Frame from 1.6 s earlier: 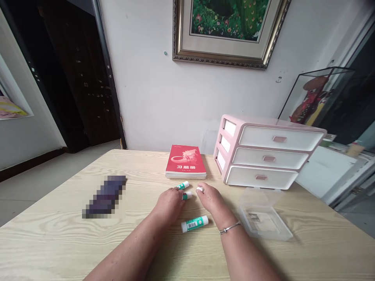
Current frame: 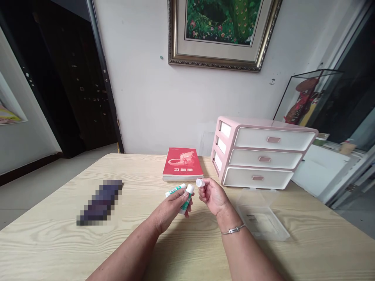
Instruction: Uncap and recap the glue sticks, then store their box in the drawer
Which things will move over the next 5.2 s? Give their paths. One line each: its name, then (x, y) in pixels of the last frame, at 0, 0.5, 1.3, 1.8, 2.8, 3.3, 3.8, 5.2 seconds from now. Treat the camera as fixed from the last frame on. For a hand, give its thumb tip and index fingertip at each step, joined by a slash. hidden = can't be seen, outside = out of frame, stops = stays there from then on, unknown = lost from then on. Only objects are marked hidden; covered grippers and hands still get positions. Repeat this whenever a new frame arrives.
green and white glue stick: (187, 198) (185, 197) (185, 194) (183, 194) (182, 194) (183, 194) (184, 195) (173, 186)
white glue stick cap: (200, 183) (198, 183) (191, 186) (187, 190) (187, 191) (187, 192) (188, 192) (176, 183)
left hand: (190, 192)/(193, 197) (190, 193)/(192, 196) (190, 194)/(189, 201) (187, 195)/(186, 202) (187, 196)/(187, 202) (187, 197)/(187, 193) (189, 196)/(186, 197) (172, 192)/(173, 186)
right hand: (203, 179)/(200, 182) (201, 179)/(196, 179) (196, 183)/(191, 181) (190, 189)/(187, 183) (188, 187)/(184, 188) (187, 185)/(188, 191) (192, 182)/(190, 191) (190, 190)/(189, 199)

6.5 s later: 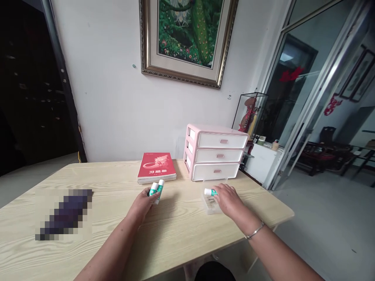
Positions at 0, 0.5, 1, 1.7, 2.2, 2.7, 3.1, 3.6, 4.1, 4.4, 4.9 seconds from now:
green and white glue stick: (153, 190) (161, 196) (166, 205) (160, 203) (164, 202) (177, 200) (213, 196) (215, 202) (209, 204) (176, 207) (169, 210)
green and white glue stick: (212, 193) (211, 198) (215, 195) (215, 195) (215, 195) (215, 195) (215, 195) (215, 195) (214, 199) (181, 200) (170, 200)
green and white glue stick: (159, 190) (170, 196) (177, 203) (214, 201) (220, 205) (220, 205) (220, 205) (220, 205) (217, 209) (182, 213) (172, 213)
white glue stick cap: (154, 186) (163, 191) (170, 198) (164, 194) (164, 193) (173, 196) (208, 196) hidden hidden hidden hidden
clear plastic box with hinged lid: (213, 203) (213, 203) (213, 203) (213, 203) (213, 203) (213, 203) (213, 203) (216, 203) (209, 203) (176, 205) (170, 208)
left hand: (161, 191)/(158, 190) (170, 197)/(165, 200) (175, 207)/(173, 205) (169, 200)/(169, 196) (167, 195)/(171, 197) (169, 204)/(176, 194) (168, 197)/(171, 195) (169, 200)/(170, 199) (167, 196)/(168, 195) (164, 192)/(164, 185) (160, 224)/(164, 193)
right hand: (215, 195)/(211, 192) (215, 198)/(212, 196) (178, 200)/(176, 203) (218, 205)/(213, 202) (192, 200)/(190, 199) (177, 206)/(173, 197) (218, 200)/(213, 197) (219, 187)/(214, 181) (212, 185)/(220, 175) (184, 188)/(191, 176) (178, 209)/(175, 191)

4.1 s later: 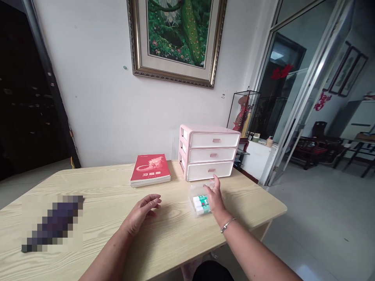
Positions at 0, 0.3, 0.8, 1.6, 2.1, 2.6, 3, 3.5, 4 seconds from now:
green and white glue stick: (203, 204) (169, 209) (162, 213) (162, 215) stops
green and white glue stick: (201, 199) (169, 203) (158, 203) (163, 205) (164, 207) (161, 207) (163, 207) stops
green and white glue stick: (204, 209) (170, 216) (161, 216) (163, 218) (163, 221) (161, 221) (163, 220) (162, 221) (166, 222)
clear plastic box with hinged lid: (203, 203) (168, 207) (160, 208) (163, 212) (163, 214) (161, 214) (162, 213) stops
left hand: (159, 199)/(161, 197) (155, 195)/(156, 187) (152, 228)/(157, 195) (154, 235)/(162, 208) (157, 219)/(162, 209) (156, 232)/(162, 209) (156, 230)/(162, 209) (157, 231)/(158, 202) (155, 228)/(158, 204)
right hand: (205, 184)/(213, 174) (177, 189)/(184, 177) (171, 210)/(168, 193) (170, 225)/(164, 213) (167, 218)/(164, 213) (168, 227)/(164, 213) (169, 226)/(163, 212) (167, 229)/(164, 206) (205, 177)/(204, 181)

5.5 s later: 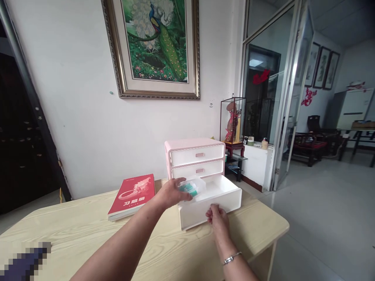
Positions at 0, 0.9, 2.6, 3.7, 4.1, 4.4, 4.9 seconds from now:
clear plastic box with hinged lid: (190, 188) (198, 196) stops
white drawer with pink handle: (212, 208) (213, 207) (196, 187) stops
left hand: (190, 198)/(185, 180) (196, 191)/(195, 185) (117, 217)/(118, 205) (80, 203)/(72, 168) (72, 205)/(65, 170) (71, 206)/(61, 170) (74, 205)/(65, 169)
right hand: (211, 203)/(212, 209) (212, 204)/(212, 208) (144, 210)/(147, 196) (128, 184)/(137, 158) (128, 184)/(138, 157) (127, 185)/(137, 158) (126, 187)/(133, 160)

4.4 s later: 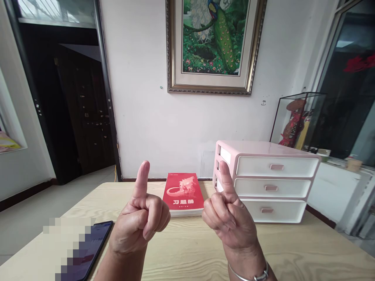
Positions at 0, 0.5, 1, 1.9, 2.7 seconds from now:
white drawer with pink handle: (267, 210) (267, 210) (267, 210) (268, 212) (292, 244)
left hand: (157, 214)/(146, 163) (159, 212)/(148, 163) (171, 210)/(174, 197) (182, 248)/(188, 238) (182, 247)/(187, 239)
right hand: (220, 202)/(220, 163) (218, 204)/(218, 165) (198, 204)/(198, 194) (265, 205)/(262, 211) (284, 237)/(287, 244)

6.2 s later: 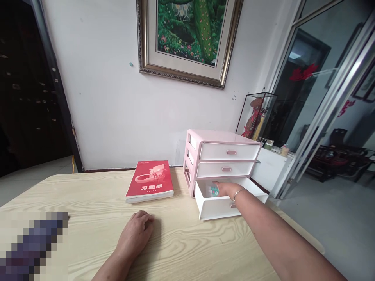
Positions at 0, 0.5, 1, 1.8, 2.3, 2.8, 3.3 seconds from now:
clear plastic box with hinged lid: hidden (214, 189) (228, 184) (219, 258) stops
white drawer with pink handle: (232, 206) (232, 206) (232, 206) (234, 209) (223, 189) stops

